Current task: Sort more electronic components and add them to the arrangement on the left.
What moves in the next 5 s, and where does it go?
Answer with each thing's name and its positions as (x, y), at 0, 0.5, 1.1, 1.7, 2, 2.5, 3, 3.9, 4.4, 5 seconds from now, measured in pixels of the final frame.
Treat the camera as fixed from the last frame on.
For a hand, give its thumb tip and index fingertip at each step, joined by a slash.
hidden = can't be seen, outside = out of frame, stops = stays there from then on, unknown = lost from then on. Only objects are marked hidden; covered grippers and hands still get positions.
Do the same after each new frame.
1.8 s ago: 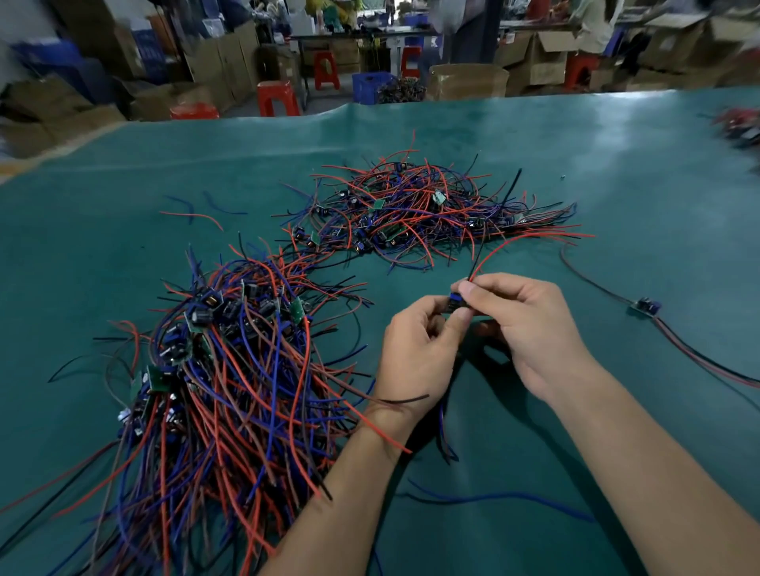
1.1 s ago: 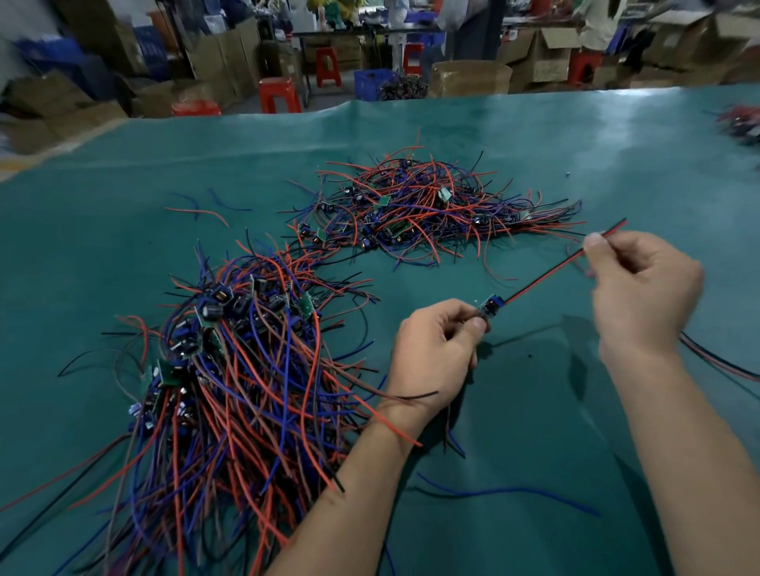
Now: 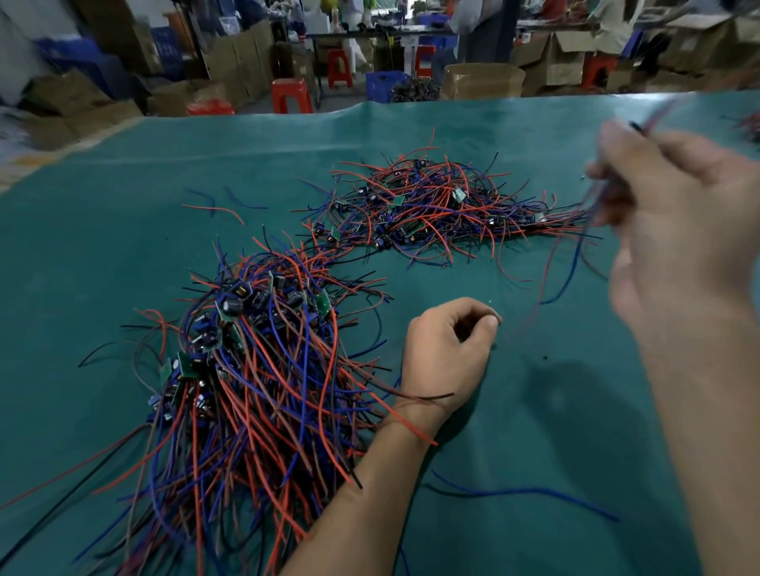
small circuit board with wires: hidden hidden hidden (465, 299) (487, 310) (506, 314) (509, 310) (479, 288) (605, 180) (270, 285)
left hand: (489, 317)/(496, 326) (476, 323)/(487, 320) (457, 300)/(467, 303) (478, 301)/(459, 302) (481, 325)/(475, 307) (483, 329)/(489, 312) (485, 317)/(493, 327) (463, 297)/(468, 308) (492, 315)/(492, 331) (443, 303)/(435, 299)
right hand: (597, 126)/(599, 153) (428, 249)/(422, 244) (500, 235)/(491, 242) (520, 373)/(516, 393) (495, 298)/(502, 305) (507, 302)/(508, 275) (506, 296)/(506, 287) (531, 271)/(528, 285) (601, 143)/(595, 164) (437, 306)/(442, 292)

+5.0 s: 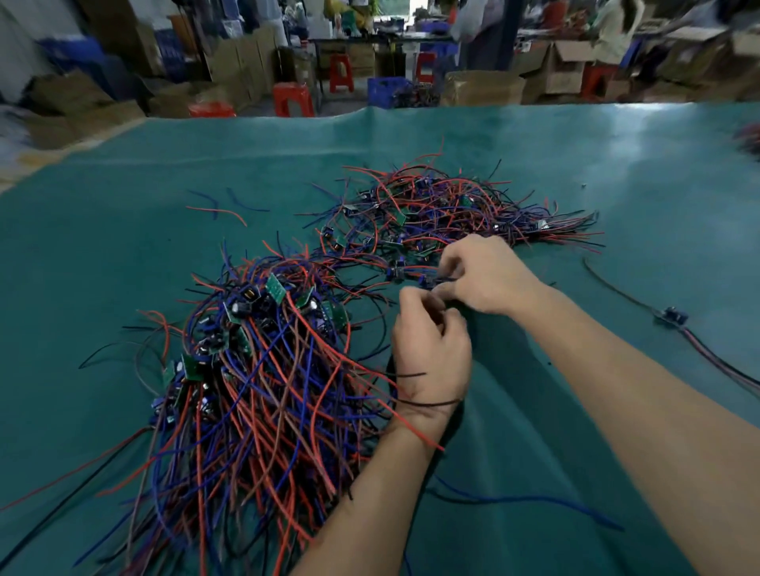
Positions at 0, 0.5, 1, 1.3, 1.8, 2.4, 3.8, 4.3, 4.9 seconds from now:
small circuit board with wires: (444, 283) (463, 310) (469, 319) (450, 311) (466, 307) (496, 312) (619, 189) (337, 283) (337, 283)
small circuit board with wires: (426, 281) hidden hidden hidden (501, 275) hidden (496, 281) (466, 264) (494, 312)
left hand: (447, 308)/(439, 304) (465, 299)/(475, 310) (479, 309)/(477, 315) (464, 297)/(459, 304) (476, 309)/(464, 303) (486, 324)/(493, 313) (494, 322)/(499, 333) (468, 324)/(480, 313) (483, 296)/(487, 317)
right hand: (440, 311)/(446, 297) (475, 318)/(475, 306) (473, 338)/(486, 306) (507, 286)/(512, 280) (537, 263)/(527, 278) (496, 298)/(497, 279) (604, 180)/(598, 198) (445, 261)/(459, 265) (481, 302)/(486, 302)

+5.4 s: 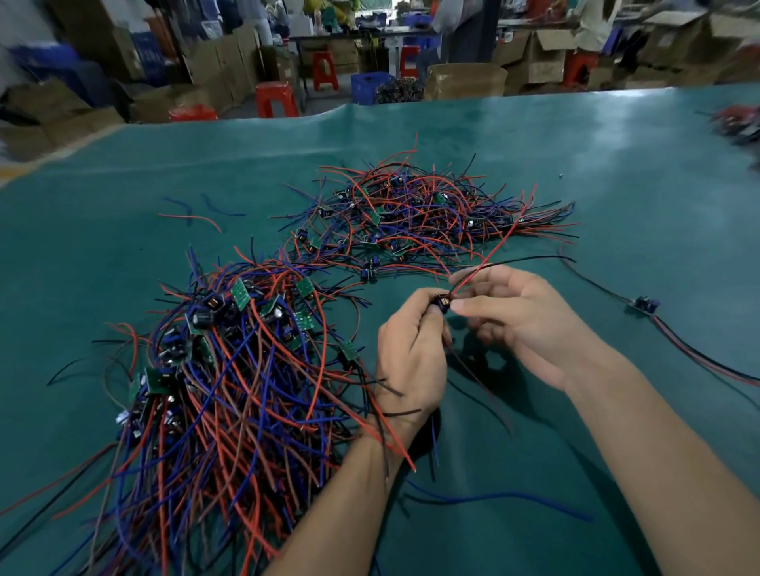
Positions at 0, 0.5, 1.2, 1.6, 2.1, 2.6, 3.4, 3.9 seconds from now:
small circuit board with wires: (442, 303) (459, 296) (439, 286) (473, 276) (280, 134) hidden hidden hidden
small circuit board with wires: (368, 274) (368, 274) (368, 274) (368, 274) (368, 274) (373, 272) (438, 298) (462, 300)
left hand: (434, 306)/(457, 305) (449, 310)/(460, 317) (432, 301)/(441, 313) (456, 309)/(460, 330) (459, 311)/(462, 326) (459, 324)/(460, 329) (441, 301)/(445, 301) (451, 314)/(459, 315)
right hand: (450, 310)/(451, 288) (461, 280)/(455, 289) (574, 249)/(560, 269) (464, 274)/(473, 281) (271, 112)/(303, 155) (372, 282)/(374, 270) (455, 306)/(456, 303) (463, 288)/(463, 291)

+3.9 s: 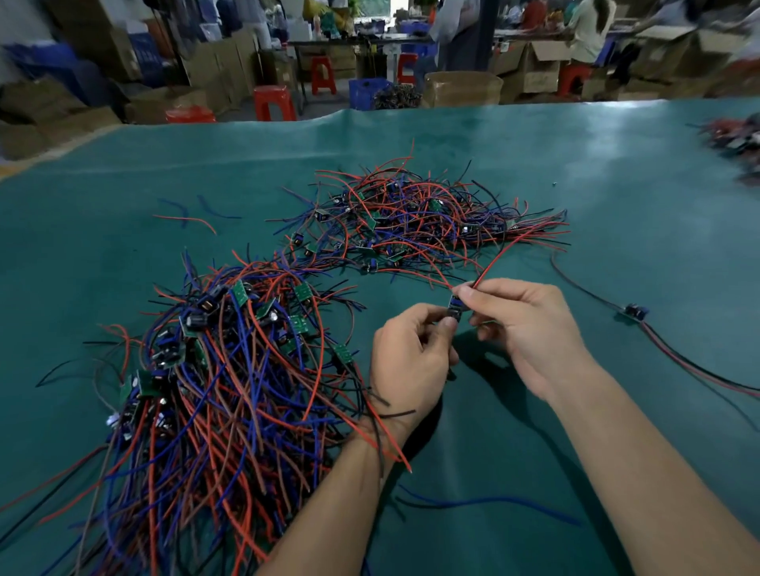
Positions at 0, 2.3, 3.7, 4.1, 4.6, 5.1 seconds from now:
small circuit board with wires: hidden (385, 247) (440, 304) (458, 310) (471, 316) (469, 320)
left hand: (445, 319)/(453, 320) (452, 321)/(454, 339) (450, 310)/(456, 325) (452, 325)/(460, 324) (455, 324)/(461, 338) (452, 322)/(456, 336)
right hand: (457, 293)/(457, 296) (381, 247)/(386, 235) (439, 297)/(432, 300) (452, 290)/(456, 296) (472, 291)/(477, 293) (595, 251)/(601, 255)

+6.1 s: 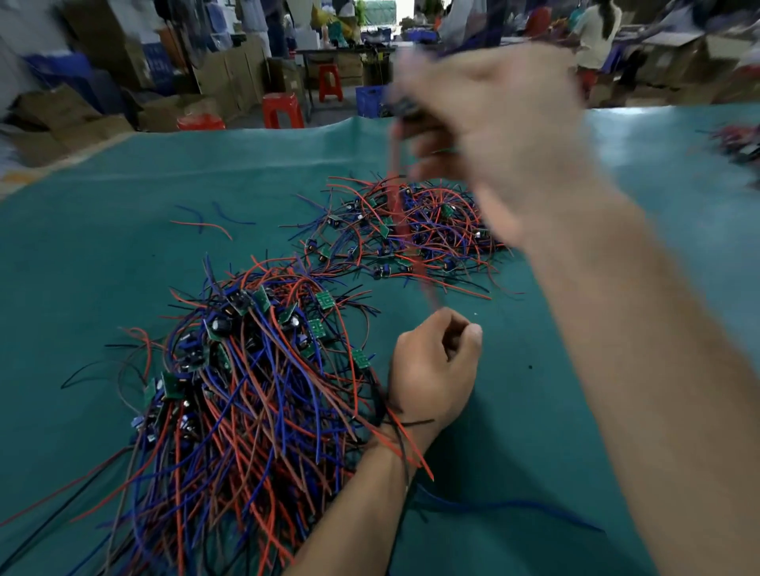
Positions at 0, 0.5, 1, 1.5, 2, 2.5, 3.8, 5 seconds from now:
small circuit board with wires: (406, 107) (298, 273) (298, 273) (298, 273) (298, 273) (298, 273) (298, 273) hidden
small circuit board with wires: (449, 265) (455, 268) (472, 319) (448, 327) (461, 325) (475, 322) (576, 253) hidden
left hand: (474, 325)/(469, 342) (460, 333)/(463, 333) (461, 310)/(466, 328) (428, 306)/(442, 316) (475, 327)/(477, 329) (477, 338)/(475, 329) (485, 333)/(485, 343) (440, 317)/(448, 312)
right hand: (392, 67)/(389, 120) (454, 276)/(444, 264) (460, 328)/(467, 324) (459, 339)/(460, 342) (459, 315)/(455, 313) (485, 291)/(487, 298) (570, 238)/(575, 244) (442, 267)/(456, 273)

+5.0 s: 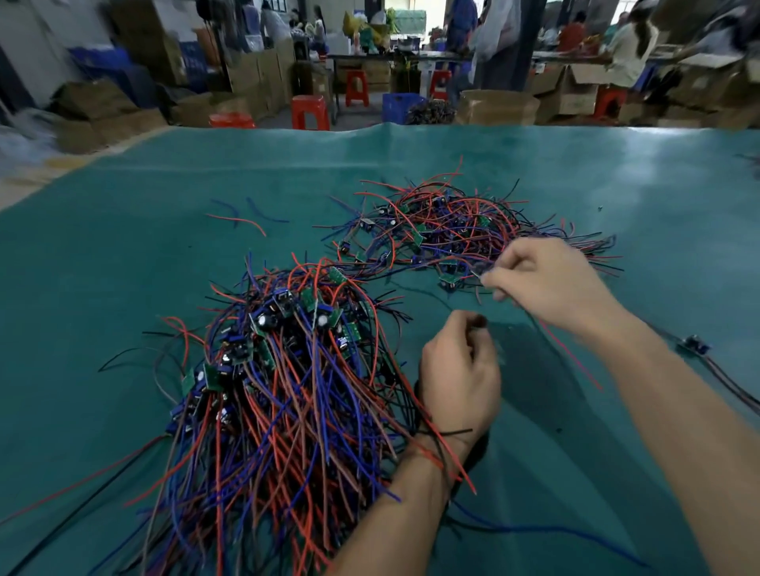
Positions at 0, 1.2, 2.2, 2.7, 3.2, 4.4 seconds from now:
small circuit board with wires: (480, 281) (526, 351) (525, 316) hidden hidden hidden
small circuit board with wires: hidden (453, 285) (453, 285) (453, 285) (450, 277) (515, 331)
left hand: (477, 329)/(485, 324) (511, 342)/(516, 356) (502, 340)/(511, 355) (506, 341)/(511, 363) (501, 344)/(504, 361) (511, 339)/(516, 335)
right hand: (481, 278)/(495, 285) (560, 290)/(572, 298) (520, 307)/(523, 311) unknown

